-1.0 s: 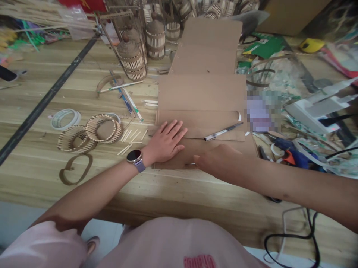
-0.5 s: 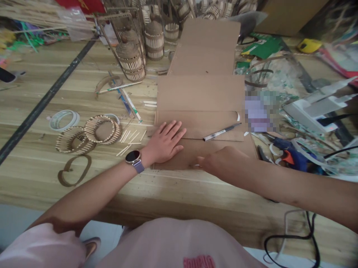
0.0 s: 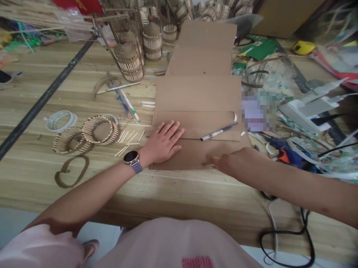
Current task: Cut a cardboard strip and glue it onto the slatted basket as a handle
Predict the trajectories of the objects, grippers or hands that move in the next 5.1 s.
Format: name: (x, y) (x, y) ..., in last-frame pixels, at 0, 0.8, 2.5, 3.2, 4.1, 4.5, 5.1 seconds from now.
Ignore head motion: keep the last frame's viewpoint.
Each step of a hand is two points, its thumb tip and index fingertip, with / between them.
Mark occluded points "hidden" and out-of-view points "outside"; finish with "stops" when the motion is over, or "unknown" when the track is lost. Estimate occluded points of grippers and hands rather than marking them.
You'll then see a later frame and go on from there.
yellow and black utility knife: (216, 165) (182, 164) (210, 165) (175, 165) (167, 165) (167, 164) (163, 165)
right hand: (226, 163)/(214, 163) (182, 167)/(186, 163) (215, 164)/(208, 162) (176, 168)/(181, 165) (170, 165)/(172, 159) (171, 164)/(171, 159) (176, 161)/(172, 165)

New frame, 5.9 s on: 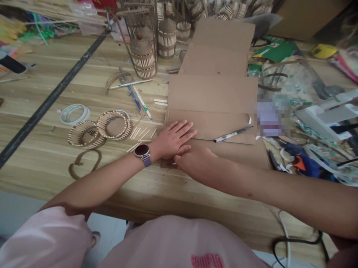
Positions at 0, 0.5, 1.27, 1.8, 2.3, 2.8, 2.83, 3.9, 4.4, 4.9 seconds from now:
yellow and black utility knife: (176, 165) (184, 165) (182, 163) (175, 164) (172, 164) stops
right hand: (190, 162)/(184, 161) (202, 164)/(192, 164) (183, 167)/(186, 161) (181, 163)/(182, 161) (188, 166)/(180, 164) (187, 165)/(181, 163) (188, 165)/(181, 163) (183, 163)/(182, 164) (188, 169)/(179, 164) unknown

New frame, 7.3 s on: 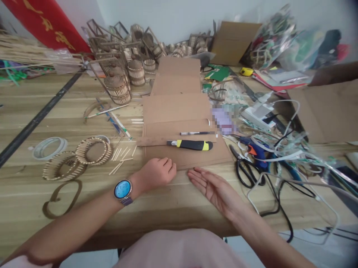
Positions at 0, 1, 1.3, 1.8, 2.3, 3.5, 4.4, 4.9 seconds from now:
large brown cardboard sheet: (177, 118) (177, 114) (176, 114) (176, 113) (175, 112) (174, 114) (168, 121) (166, 121)
black and clear pen: (197, 133) (196, 131) (192, 121) (193, 116) (193, 116) (192, 117) (186, 129) (186, 129)
narrow cardboard strip: (162, 141) (170, 138) (171, 139) (171, 136) (170, 136) (168, 136) (163, 149) (163, 149)
left hand: (174, 172)/(175, 166) (143, 163)/(138, 156) (146, 166)/(143, 159) (141, 168)/(138, 156) (138, 167)/(138, 160) (134, 159)/(129, 158) (132, 177)/(129, 180) (129, 176)/(125, 182)
right hand: (201, 173)/(197, 171) (223, 159)/(226, 159) (211, 163)/(215, 168) (209, 162)/(213, 167) (210, 160)/(211, 165) (200, 157)/(199, 166) (241, 194)/(257, 208) unknown

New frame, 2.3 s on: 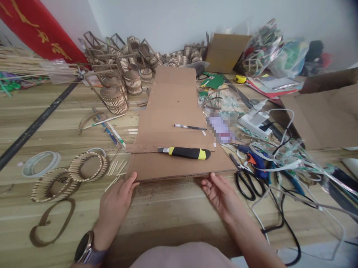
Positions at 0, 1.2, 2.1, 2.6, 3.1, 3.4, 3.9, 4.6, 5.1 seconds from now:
yellow and black utility knife: (186, 153) (186, 153) (186, 153) (186, 153) (186, 153) (170, 164) (206, 147) (228, 168) (249, 179)
large brown cardboard sheet: (172, 124) (171, 124) (166, 131) stops
black and clear pen: (190, 127) (190, 128) (185, 141) stops
narrow cardboard strip: (168, 147) (166, 147) (161, 162) stops
left hand: (135, 183)/(135, 175) (131, 175)/(125, 173) (128, 194)/(126, 197) (126, 192)/(121, 199) (125, 194)/(119, 201) (135, 194)/(130, 200) (156, 196)/(154, 202) (165, 205)/(163, 211) (197, 183)/(200, 169)
right hand: (210, 174)/(211, 178) (199, 170)/(198, 179) (245, 216)/(261, 229) unknown

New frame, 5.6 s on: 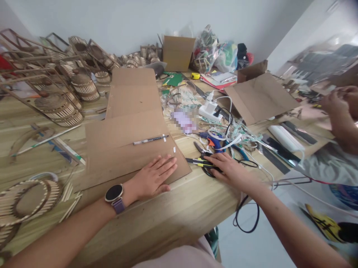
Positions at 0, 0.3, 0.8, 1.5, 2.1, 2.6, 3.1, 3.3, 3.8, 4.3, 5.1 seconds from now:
yellow and black utility knife: (205, 164) (205, 169) (204, 184) (205, 184) (205, 183) (206, 184) (207, 187) (207, 185) (207, 185) (207, 182) (207, 181)
left hand: (172, 192)/(177, 166) (171, 197)/(176, 171) (165, 200)/(175, 181) (166, 198)/(177, 182) (169, 198)/(178, 180) (168, 197)/(179, 180) (169, 197)/(180, 182) (170, 194)/(180, 180) (170, 190)/(180, 178) (176, 186)/(183, 173) (179, 183)/(184, 169)
right hand: (211, 168)/(202, 159) (210, 173)/(200, 164) (210, 190)/(200, 176) (211, 189)/(201, 176) (206, 189)/(202, 175) (209, 189)/(201, 176) (210, 191)/(201, 178) (209, 192)/(202, 178) (208, 193)/(202, 179) (210, 189)/(203, 175) (207, 186)/(203, 172)

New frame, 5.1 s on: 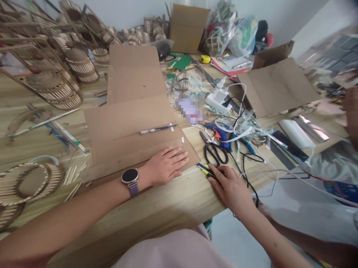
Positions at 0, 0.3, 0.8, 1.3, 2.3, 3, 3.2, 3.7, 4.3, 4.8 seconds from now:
yellow and black utility knife: (210, 172) (209, 172) (208, 173) (200, 177) (199, 173) (191, 179) (184, 186) (175, 188) (177, 188) (174, 190)
left hand: (182, 173)/(187, 159) (176, 170)/(185, 160) (177, 169)/(185, 160) (177, 169)/(185, 160) (167, 172)/(175, 163) (168, 172)/(176, 163) (168, 172)/(176, 163) (167, 172)/(175, 162) (148, 178)/(159, 167) (148, 177)/(159, 166)
right hand: (210, 177)/(206, 164) (210, 176)/(207, 164) (209, 179)/(206, 166) (202, 183)/(199, 170) (200, 180)/(197, 166) (192, 188)/(189, 174) (188, 193)/(184, 178) (179, 195)/(176, 180) (180, 194)/(177, 179) (177, 197)/(173, 181)

